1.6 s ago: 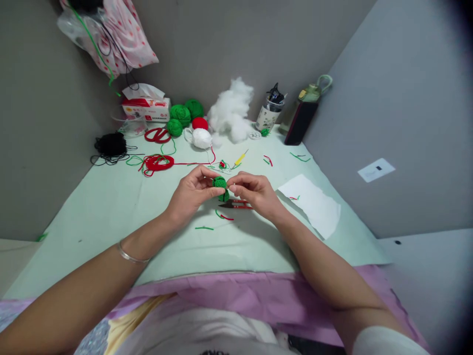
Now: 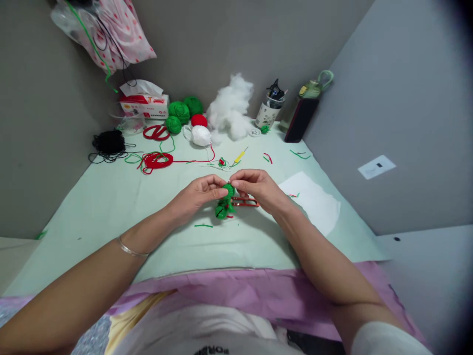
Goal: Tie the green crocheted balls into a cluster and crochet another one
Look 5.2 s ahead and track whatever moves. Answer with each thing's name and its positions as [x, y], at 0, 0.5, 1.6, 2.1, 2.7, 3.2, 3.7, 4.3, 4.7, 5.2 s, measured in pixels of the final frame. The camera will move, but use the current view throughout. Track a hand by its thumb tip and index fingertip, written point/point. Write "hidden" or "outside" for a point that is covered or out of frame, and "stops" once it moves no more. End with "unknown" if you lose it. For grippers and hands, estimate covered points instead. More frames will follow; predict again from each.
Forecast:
green crocheted ball cluster with red and white trim: [225, 201] [227, 207] [224, 212] [219, 209] [214, 217] [213, 214] [220, 206] [218, 212] [217, 207] [217, 194]
metal yarn needle: [231, 183] [237, 185] hidden hidden [233, 189] [237, 169] [245, 158] [250, 160] [249, 156] [236, 172]
left hand: [231, 191]/[228, 190] [235, 194]/[231, 194] [234, 194]/[238, 199] [230, 190]/[231, 194] [235, 191]/[226, 203] [227, 194]/[221, 200] [224, 187]/[230, 189] [232, 193]/[228, 193] [229, 188]/[231, 191] [225, 188]/[224, 175]
right hand: [230, 183]/[231, 185] [241, 167]/[242, 174] [243, 168]/[244, 174] [243, 166]/[245, 171] [230, 177]/[231, 182] [237, 167]/[239, 175] [244, 166]/[241, 168] [250, 160]/[253, 165] [251, 163]/[250, 161] [242, 171]/[239, 172]

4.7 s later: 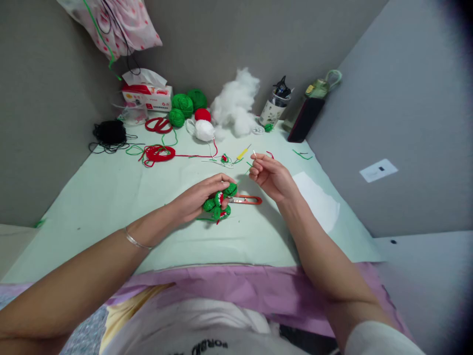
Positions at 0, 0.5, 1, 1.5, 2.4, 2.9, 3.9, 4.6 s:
green crocheted ball cluster with red and white trim: [220, 203] [220, 190] [217, 187] [222, 186] [222, 196] [223, 197] [219, 190] [221, 187]
metal yarn needle: [254, 153] [240, 168] [232, 176] [234, 181] [252, 167] [262, 158] [229, 181] [234, 178]
left hand: [233, 184]/[234, 187] [229, 184]/[228, 171] [226, 179]/[225, 169] [231, 190]/[228, 177] [229, 197]/[229, 192] [233, 193]/[230, 185] [228, 185]/[224, 173] [230, 182]/[228, 171]
right hand: [255, 160]/[254, 158] [247, 168]/[244, 169] [241, 179]/[236, 183] [235, 184]/[235, 187] [232, 181]/[229, 186] [260, 156]/[260, 162] [234, 181]/[231, 184] [232, 178]/[236, 181]

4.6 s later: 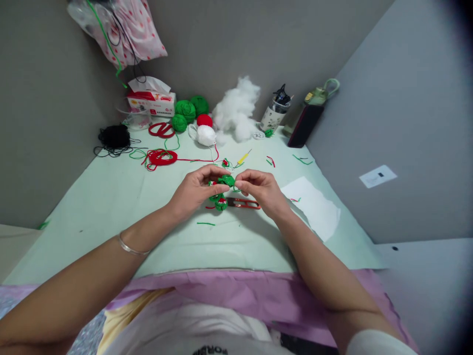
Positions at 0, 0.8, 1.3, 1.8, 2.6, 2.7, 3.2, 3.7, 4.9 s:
green crocheted ball cluster with red and white trim: [222, 191] [221, 192] [225, 200] [223, 201] [218, 199] [216, 203] [212, 196] [211, 191] [216, 194]
metal yarn needle: [235, 182] [230, 187] [238, 183] [246, 175] [249, 166] [252, 165] [261, 163] hidden hidden
red-handled thread snips: [243, 204] [243, 204] [243, 204] [243, 204] [243, 204] [243, 204] [243, 204] [237, 202] [232, 187]
left hand: [231, 186]/[229, 175] [231, 192]/[226, 184] [238, 196]/[234, 193] [239, 199]/[230, 196] [232, 192]/[235, 184] [232, 188]/[235, 188] [223, 176]/[225, 180] [224, 183]/[225, 174] [227, 192]/[233, 174]
right hand: [233, 182]/[237, 185] [232, 186]/[230, 188] [238, 175]/[238, 180] [245, 171]/[247, 175] [245, 164]/[250, 171] [247, 162]/[251, 169] [258, 158]/[259, 165] [240, 211]/[236, 199] [231, 188]/[234, 199]

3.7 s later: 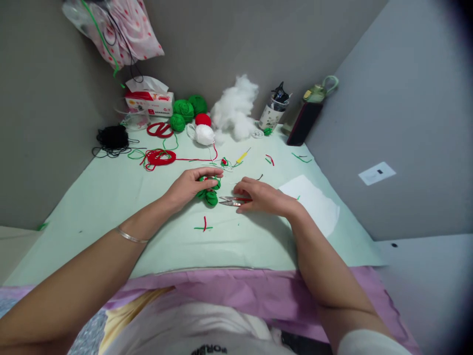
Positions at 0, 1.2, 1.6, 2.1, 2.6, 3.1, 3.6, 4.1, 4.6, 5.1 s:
green crocheted ball cluster with red and white trim: [209, 190] [214, 193] [209, 192] [220, 194] [221, 193] [221, 193] [222, 193] [220, 193] [215, 186] [207, 178]
red-handled thread snips: [235, 201] [229, 186] [233, 202] [236, 210] stops
left hand: [221, 182]/[223, 173] [225, 191]/[231, 173] [220, 177]/[222, 167] [217, 172]/[216, 161] [224, 190]/[223, 188] [223, 181]/[219, 187] [223, 186]/[220, 187] [226, 185]/[220, 188] [223, 179]/[219, 177] [214, 174]/[212, 168]
right hand: [239, 210]/[235, 198] [229, 187]/[233, 198] [233, 198]/[232, 203] [227, 185]/[223, 184] [231, 178]/[228, 181] [230, 179]/[230, 179] [232, 182]/[228, 175] [234, 178]/[229, 176] [223, 187]/[224, 193] [240, 185]/[234, 189]

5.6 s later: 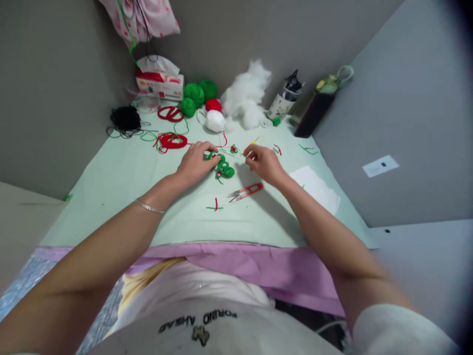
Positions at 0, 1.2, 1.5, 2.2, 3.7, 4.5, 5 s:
small red and green crocheted piece with yarn tail: [234, 149] [245, 151] [254, 148] hidden hidden hidden hidden
left hand: [218, 160]/[218, 156] [240, 161]/[240, 169] [238, 157]/[236, 168] [222, 140]/[222, 150] [233, 158]/[237, 162] stops
right hand: [248, 162]/[242, 157] [245, 149]/[246, 155] [254, 144]/[256, 152] [242, 155]/[242, 151] [244, 154]/[241, 133] [239, 160]/[234, 137] [238, 159]/[236, 164]

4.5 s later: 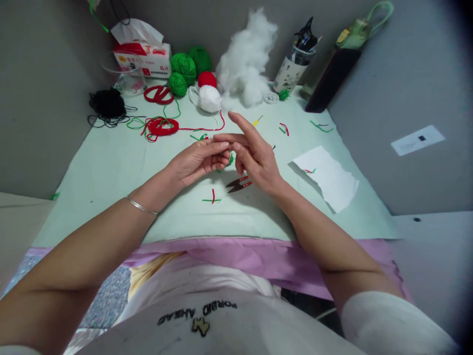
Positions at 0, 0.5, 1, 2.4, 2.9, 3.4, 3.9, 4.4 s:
metal yarn needle: hidden [231, 142] [233, 132] [233, 130] [231, 136] hidden hidden hidden
left hand: [230, 145]/[231, 147] [229, 142]/[231, 147] [225, 151]/[229, 161] [225, 141]/[235, 138] [227, 145]/[238, 136] [220, 149]/[238, 143] [221, 150]/[236, 144] [221, 148]/[235, 136]
right hand: [234, 144]/[227, 115] [235, 142]/[233, 150] [231, 140]/[235, 146] [235, 134]/[233, 142] [229, 142]/[227, 149] [224, 148]/[227, 153] [226, 150]/[226, 151] [227, 145]/[225, 151]

